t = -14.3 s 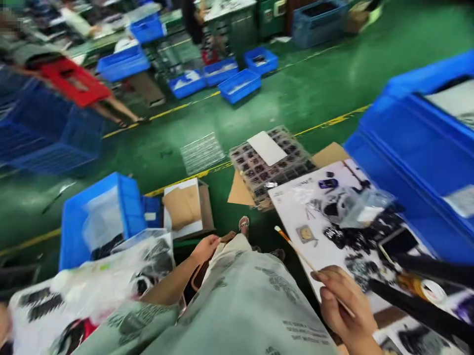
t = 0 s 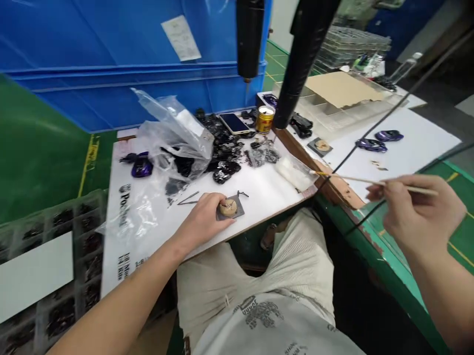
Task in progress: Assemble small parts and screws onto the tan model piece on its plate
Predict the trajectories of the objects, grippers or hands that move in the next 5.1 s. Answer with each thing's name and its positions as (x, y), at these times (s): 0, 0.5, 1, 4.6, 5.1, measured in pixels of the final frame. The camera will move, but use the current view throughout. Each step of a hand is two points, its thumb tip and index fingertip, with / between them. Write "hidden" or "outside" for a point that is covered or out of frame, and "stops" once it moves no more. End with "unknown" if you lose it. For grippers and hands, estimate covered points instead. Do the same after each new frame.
thin wooden-handled brush: (374, 182) (327, 162) (323, 168) hidden hidden
tan model piece on gray plate: (230, 207) (258, 193) (253, 194) (251, 199) (252, 200)
left hand: (234, 219)/(228, 208) (260, 207)/(249, 192) (253, 207)/(246, 198) (251, 220)/(244, 197) (250, 220)/(244, 198)
right hand: (382, 183)/(385, 187) (329, 161)/(329, 165) (325, 170)/(327, 169) unknown

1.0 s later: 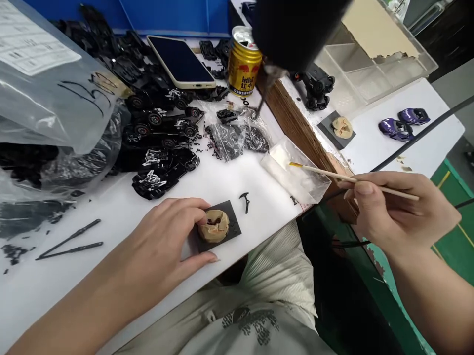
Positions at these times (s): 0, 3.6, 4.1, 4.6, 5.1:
thin wooden-handled brush: (353, 180) hidden hidden (367, 252) (374, 201)
left hand: (217, 255)/(204, 227) (215, 262)/(202, 222) (214, 263)/(202, 222) (216, 264)/(203, 213) (215, 254)/(202, 202)

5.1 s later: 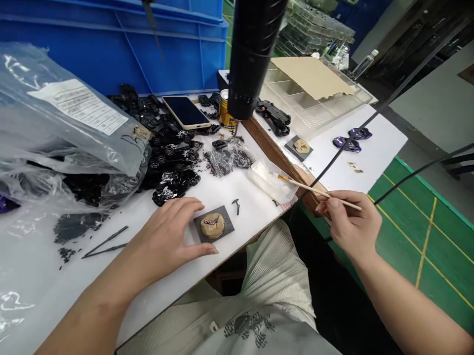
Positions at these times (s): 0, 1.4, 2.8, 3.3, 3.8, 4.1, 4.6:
thin wooden-handled brush: (320, 192) (307, 193) (301, 208) stops
left hand: (214, 246)/(203, 209) (210, 239)/(201, 208) (220, 254)/(206, 217) (216, 260)/(201, 223) (205, 267)/(191, 216) (184, 267)/(174, 230) (139, 232)/(138, 230)
right hand: (330, 199)/(331, 197) (316, 198)/(314, 196) unknown

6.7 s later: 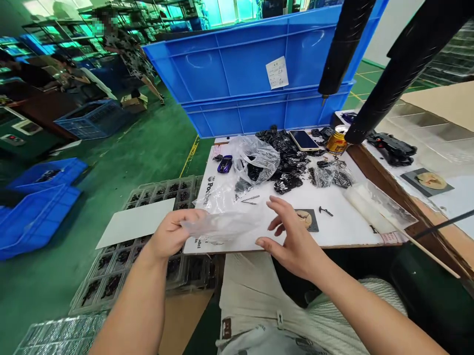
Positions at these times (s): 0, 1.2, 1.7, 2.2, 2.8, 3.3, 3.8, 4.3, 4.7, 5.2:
clear labeled bag of gold parts: (221, 225) (258, 172) (235, 190) (237, 217) (255, 198) (264, 175) (263, 160) (262, 157) (270, 156) (272, 156)
tiny gold metal part: hidden hidden hidden hidden hidden hidden (283, 180) (305, 213) stops
left hand: (205, 221)/(197, 236) (221, 195)/(216, 190) (227, 213)/(220, 207) (238, 226)/(235, 224) (255, 208)/(256, 202) (262, 191)/(265, 189) (260, 183)/(262, 187) stops
right hand: (262, 238)/(265, 209) (287, 216)/(286, 211) (265, 225)/(250, 219) (244, 233)/(241, 227) (254, 208)/(252, 206) unknown

